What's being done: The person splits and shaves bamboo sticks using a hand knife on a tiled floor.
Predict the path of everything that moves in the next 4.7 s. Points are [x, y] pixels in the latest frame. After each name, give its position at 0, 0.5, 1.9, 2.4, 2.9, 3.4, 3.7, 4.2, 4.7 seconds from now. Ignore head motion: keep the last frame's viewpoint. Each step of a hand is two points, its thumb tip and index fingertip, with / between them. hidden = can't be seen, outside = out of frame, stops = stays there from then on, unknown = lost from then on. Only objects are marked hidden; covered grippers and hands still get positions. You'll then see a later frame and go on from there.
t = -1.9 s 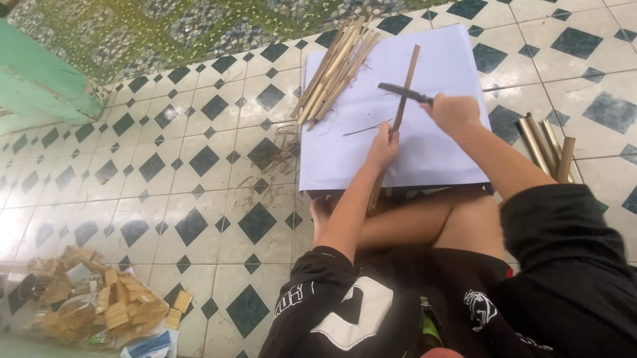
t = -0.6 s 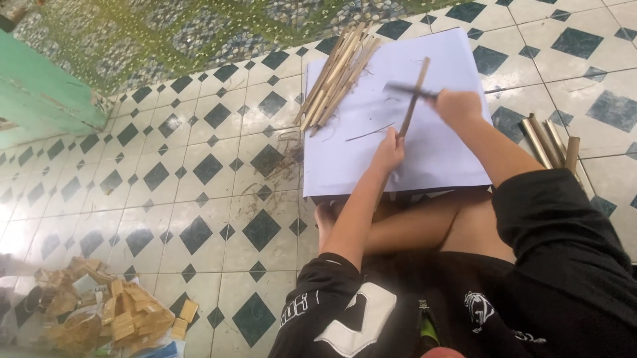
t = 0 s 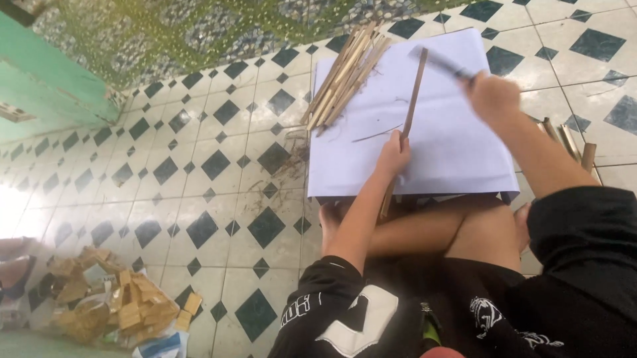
black-handled knife: [448, 67] [415, 101] [435, 87] [413, 124] [444, 75] [415, 127] [425, 109] [417, 101] [433, 74]
right hand: [463, 79]/[484, 89] [430, 106]/[453, 104] [452, 102]/[469, 103] [432, 132]/[451, 131] [456, 92]/[477, 99] [435, 137]/[453, 137] [444, 122]/[460, 123] [438, 111]/[455, 113] [449, 88]/[468, 93]

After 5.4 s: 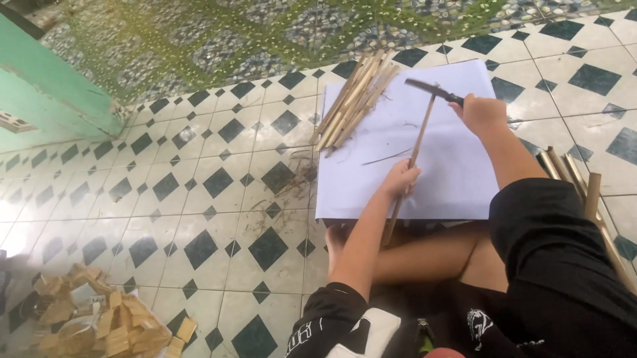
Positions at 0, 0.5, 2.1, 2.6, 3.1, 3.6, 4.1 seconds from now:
black-handled knife: [440, 92] [439, 114] [409, 141] [402, 138] [404, 137] [403, 136] [399, 131]
long split bamboo strip: [412, 162] [407, 151] [401, 154] [397, 155] [396, 153] stops
left hand: [419, 169]/[416, 171] [411, 154]/[416, 153] [394, 146]/[403, 165] [389, 146]/[400, 162] unknown
right hand: [454, 104]/[474, 110] [447, 134]/[460, 144] [427, 145]/[444, 142] [420, 142]/[440, 141] [419, 138]/[439, 135] [422, 134]/[443, 134] [417, 135]/[439, 138]

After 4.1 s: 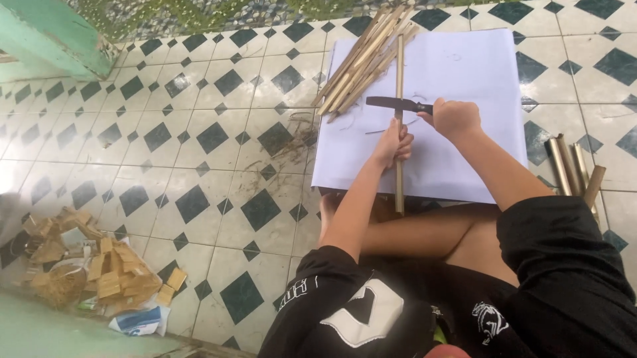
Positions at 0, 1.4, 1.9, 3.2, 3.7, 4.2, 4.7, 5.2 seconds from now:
black-handled knife: [405, 104] [396, 102] [409, 105] [412, 101] [427, 66] [432, 100] [430, 96] [440, 83]
long split bamboo strip: [399, 123] [394, 131] [393, 131] [392, 133] [412, 138] [413, 139] [414, 135] [418, 136]
left hand: [391, 116]/[402, 134] [386, 121]/[396, 137] [385, 121]/[394, 138] [383, 122]/[394, 137] [408, 127]/[415, 146] stops
right hand: [424, 110]/[447, 115] [414, 107]/[438, 111] [427, 112]/[450, 117] [432, 108]/[452, 115] [445, 76]/[464, 87] [455, 110]/[470, 117] [455, 107]/[468, 109] [460, 102]/[471, 107]

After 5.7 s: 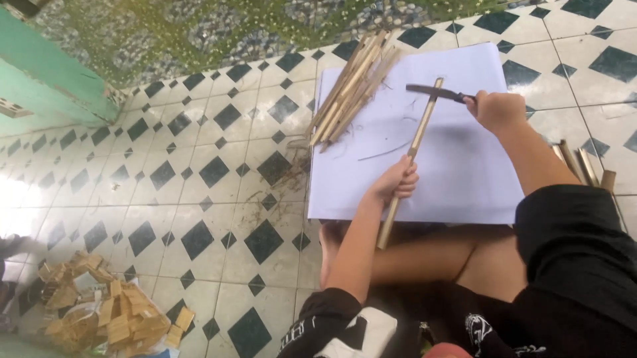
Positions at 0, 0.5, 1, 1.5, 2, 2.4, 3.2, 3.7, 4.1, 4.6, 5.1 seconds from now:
black-handled knife: [443, 93] [443, 90] [459, 88] [472, 99] [433, 118] [422, 129] [430, 126] [419, 133] [415, 138] stops
long split bamboo strip: [410, 161] [413, 168] [417, 161] [402, 160] [401, 156] [398, 153] [403, 153] stops
left hand: [408, 156]/[407, 175] [412, 156]/[409, 177] [409, 155]/[409, 177] [397, 150]/[407, 163] [398, 147]/[400, 165] [395, 145]/[395, 167] [401, 148]/[402, 163] [399, 146]/[410, 158] [406, 150]/[415, 157] [405, 153]/[412, 160] [402, 153]/[410, 162]
right hand: [467, 107]/[481, 109] [471, 101]/[481, 104] [482, 99]/[499, 107] [468, 124]/[481, 139] [441, 138]/[460, 144] [432, 147]/[450, 145] [451, 145]/[461, 147] [443, 150]/[450, 146] [439, 141]/[448, 149] [445, 136]/[449, 143] [440, 141]/[446, 144]

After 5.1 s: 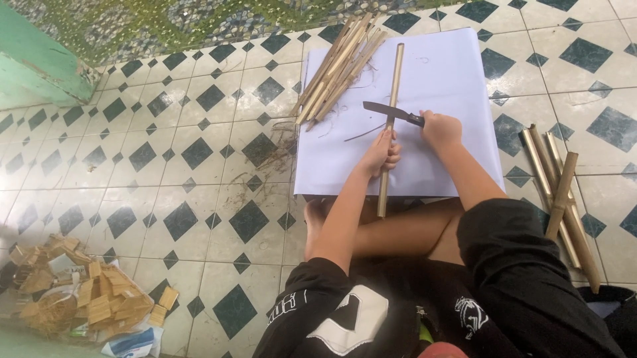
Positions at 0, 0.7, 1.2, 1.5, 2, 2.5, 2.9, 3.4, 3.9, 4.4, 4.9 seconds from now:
black-handled knife: [399, 113] [410, 100] [409, 109] [405, 116] [403, 114] [400, 124] [407, 120] [404, 122] [402, 122] [404, 121] [405, 116]
right hand: [425, 119]/[430, 122] [436, 110]/[441, 113] [436, 120]/[442, 122] [435, 122]/[439, 123] [434, 123]/[437, 122] [437, 121]/[439, 123] [443, 122]/[446, 124] [444, 120]/[442, 121] [433, 123]/[439, 129] [417, 129]/[433, 128] [414, 125]/[433, 130]

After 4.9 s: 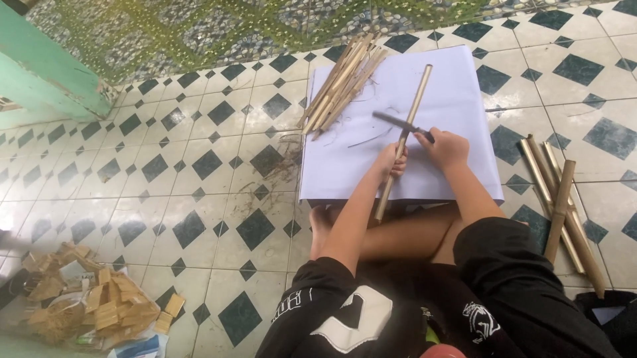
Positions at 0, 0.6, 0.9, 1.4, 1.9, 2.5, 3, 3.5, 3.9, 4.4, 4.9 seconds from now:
black-handled knife: [407, 126] [417, 112] [409, 118] [401, 129] [403, 134] [406, 132] [412, 133] [406, 139] [412, 129] [415, 126] [424, 114]
right hand: [417, 134]/[435, 139] [421, 133]/[438, 136] [418, 135]/[432, 138] [416, 135]/[430, 139] [421, 139]/[436, 143] [434, 138]/[438, 139] [443, 133]/[453, 138] [429, 143]/[444, 146] [429, 137]/[445, 143] [424, 141]/[442, 141] [428, 135]/[445, 140]

